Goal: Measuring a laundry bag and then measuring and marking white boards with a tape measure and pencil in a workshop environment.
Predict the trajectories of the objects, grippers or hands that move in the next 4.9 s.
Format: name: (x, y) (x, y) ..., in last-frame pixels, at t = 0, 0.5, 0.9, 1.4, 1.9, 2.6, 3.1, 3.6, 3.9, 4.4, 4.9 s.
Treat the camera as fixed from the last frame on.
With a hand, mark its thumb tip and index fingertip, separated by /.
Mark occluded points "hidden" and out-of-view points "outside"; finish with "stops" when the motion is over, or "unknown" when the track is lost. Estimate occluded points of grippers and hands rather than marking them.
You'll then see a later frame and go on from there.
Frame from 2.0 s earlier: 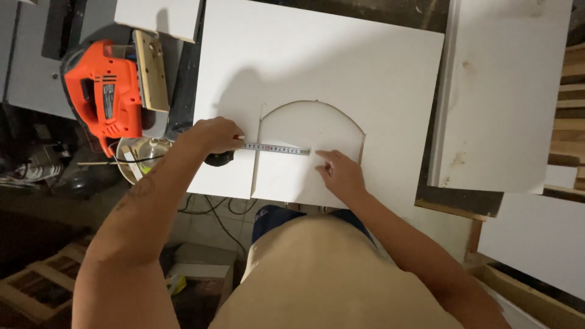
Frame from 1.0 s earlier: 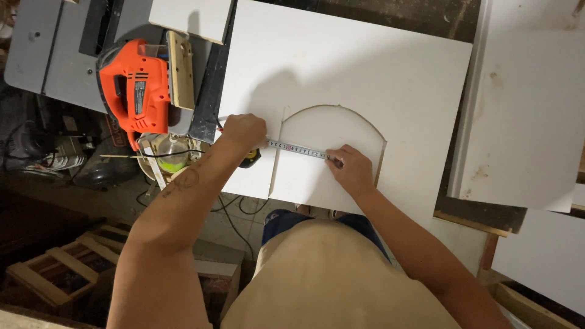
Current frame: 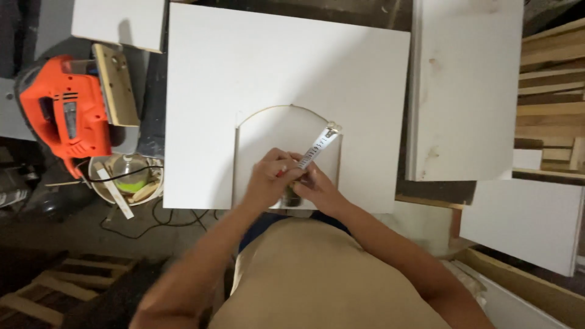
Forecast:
black and yellow tape measure: (292, 192) (391, 166) (376, 156) (382, 153) (380, 153) (379, 154) (377, 155) (378, 155) (378, 155) (402, 163) (407, 168)
red pencil: (281, 172) (280, 165) (283, 152) (284, 149) (282, 150) (282, 149) (281, 150) (282, 150) (281, 150) (284, 161) (329, 161)
left hand: (303, 169)/(301, 170) (299, 159)/(299, 155) (299, 152)/(294, 152) (302, 150)/(289, 150) (293, 151)/(292, 151) (289, 150)/(291, 150) (292, 155)/(290, 151) (292, 155)/(290, 151) (292, 155)/(291, 152) (296, 162)/(295, 161) (344, 169)/(339, 164)
right hand: (287, 178)/(289, 151) (379, 160)/(372, 163) (369, 154)/(374, 165) (376, 152)/(383, 164) (378, 151)/(383, 165) (374, 152)/(379, 164) (373, 153)/(378, 164) (374, 153)/(378, 165) (374, 153)/(378, 164) (399, 148)/(390, 154) (402, 148)/(395, 152)

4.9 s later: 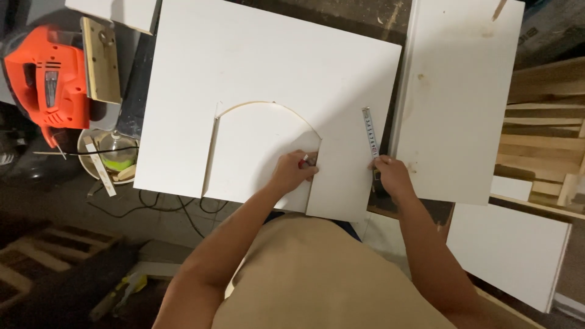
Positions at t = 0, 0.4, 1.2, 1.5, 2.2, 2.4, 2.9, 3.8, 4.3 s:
black and yellow tape measure: (379, 178) (380, 181) (381, 182) (379, 180) (380, 181) (380, 181) (380, 175) (355, 166) (354, 164)
red pencil: (303, 162) (305, 163) (306, 163) (306, 163) (307, 163) (306, 164) (297, 162) (250, 144) (249, 144)
left hand: (316, 171)/(312, 166) (318, 171)/(316, 165) (318, 171)/(314, 168) (319, 173)/(315, 168) (317, 173)/(317, 161) (316, 173)/(317, 161) (310, 166)/(309, 163) (268, 151)/(263, 149) (264, 150)/(262, 148)
right hand: (376, 158)/(370, 161) (374, 156)/(369, 160) (376, 155)/(369, 162) (377, 154)/(369, 162) (380, 156)/(374, 163) (378, 157)/(373, 162) (367, 164)/(372, 164) (345, 161)/(351, 167) (346, 159)/(350, 167)

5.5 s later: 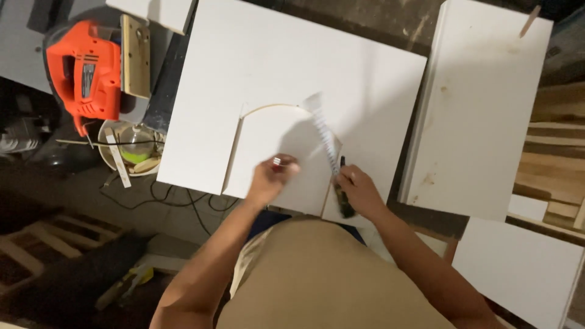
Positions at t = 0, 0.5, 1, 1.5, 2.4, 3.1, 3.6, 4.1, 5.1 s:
black and yellow tape measure: (345, 201) (215, 202) (178, 148) (181, 141) (204, 172) (176, 154) (244, 200) (309, 219) (373, 193)
red pencil: (277, 164) (229, 175) (201, 130) (206, 126) (194, 145) (154, 129) (206, 155) (272, 186) (292, 118)
left hand: (295, 167)/(294, 161) (238, 190)/(239, 192) (200, 140)/(199, 139) (204, 134)/(200, 133) (216, 143)/(214, 149) (170, 127)/(169, 132) (251, 176)/(242, 182) (289, 179)/(289, 189) (291, 126)/(291, 121)
right hand: (338, 174)/(337, 180) (266, 169)/(261, 171) (262, 152)/(253, 165) (258, 149)/(251, 160) (367, 168)/(384, 161) (373, 183)/(388, 185) (286, 198)/(289, 166) (298, 196)/(290, 197) (372, 171)/(362, 178)

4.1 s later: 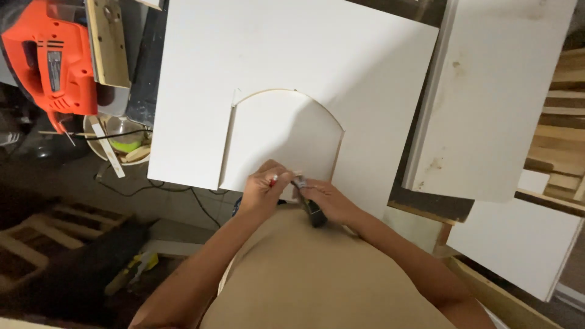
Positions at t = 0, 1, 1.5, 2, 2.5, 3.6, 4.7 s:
black and yellow tape measure: (314, 212) (379, 180) stops
red pencil: (273, 180) (291, 102) (298, 98) (322, 113) (341, 138) (278, 102) (262, 100)
left hand: (292, 172)/(291, 182) (291, 112)/(290, 106) (300, 114)/(301, 107) (321, 133)/(324, 123) (336, 152)/(339, 151) (275, 111)/(276, 103) (262, 115)/(263, 109)
right hand: (301, 188)/(292, 189) (379, 156)/(368, 164) stops

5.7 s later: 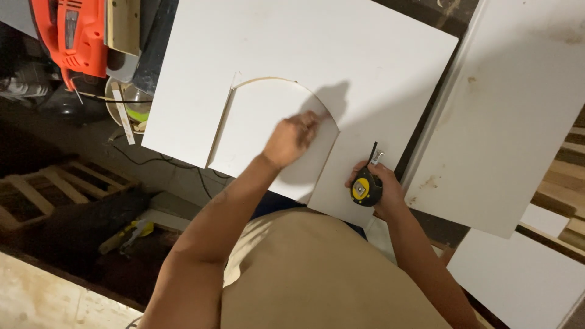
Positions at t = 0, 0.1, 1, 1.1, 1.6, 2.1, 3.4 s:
black and yellow tape measure: (365, 188) (365, 189) (368, 196) (373, 197) (429, 176) (435, 173) (435, 173)
red pencil: (321, 118) (306, 102) (200, 101) (179, 108) (95, 90) (138, 91) outside
white board with arched cutout: (299, 65) (299, 65) (299, 65) (299, 65) (298, 62) (307, 61) outside
left hand: (321, 128)/(319, 129) (301, 113)/(305, 109) (212, 121)/(219, 117) (191, 127)/(198, 123) (142, 102)/(130, 104) (167, 101)/(163, 103) outside
right hand: (368, 164)/(355, 169) (370, 164)/(356, 170) (370, 172)/(359, 176) (378, 173)/(367, 175) (441, 157)/(449, 158) (369, 166)/(395, 171) outside

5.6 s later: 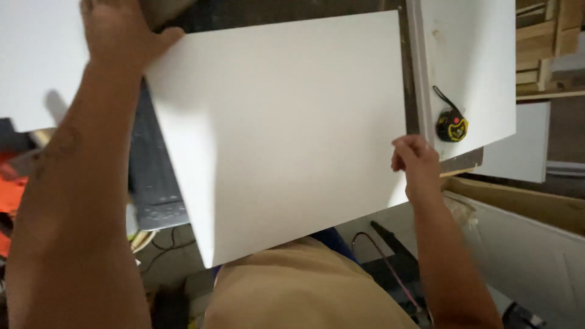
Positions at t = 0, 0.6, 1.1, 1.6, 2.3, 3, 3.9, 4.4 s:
black and yellow tape measure: (452, 127) (452, 127) (452, 127) (452, 127) (453, 129) (454, 130) (349, 237) (336, 197)
red pencil: hidden hidden hidden (330, 249) (327, 221) (354, 217) (330, 230) (138, 214)
long brown wooden strip: hidden hidden hidden (372, 132) (350, 92) (368, 92) (363, 103) (363, 103)
right hand: (396, 144)/(396, 146) (428, 197)/(423, 198) (415, 180)/(412, 179) (410, 134)/(410, 118) (378, 125)/(375, 111) (448, 145)/(464, 142) (355, 272)/(343, 240) (321, 190)/(322, 190)

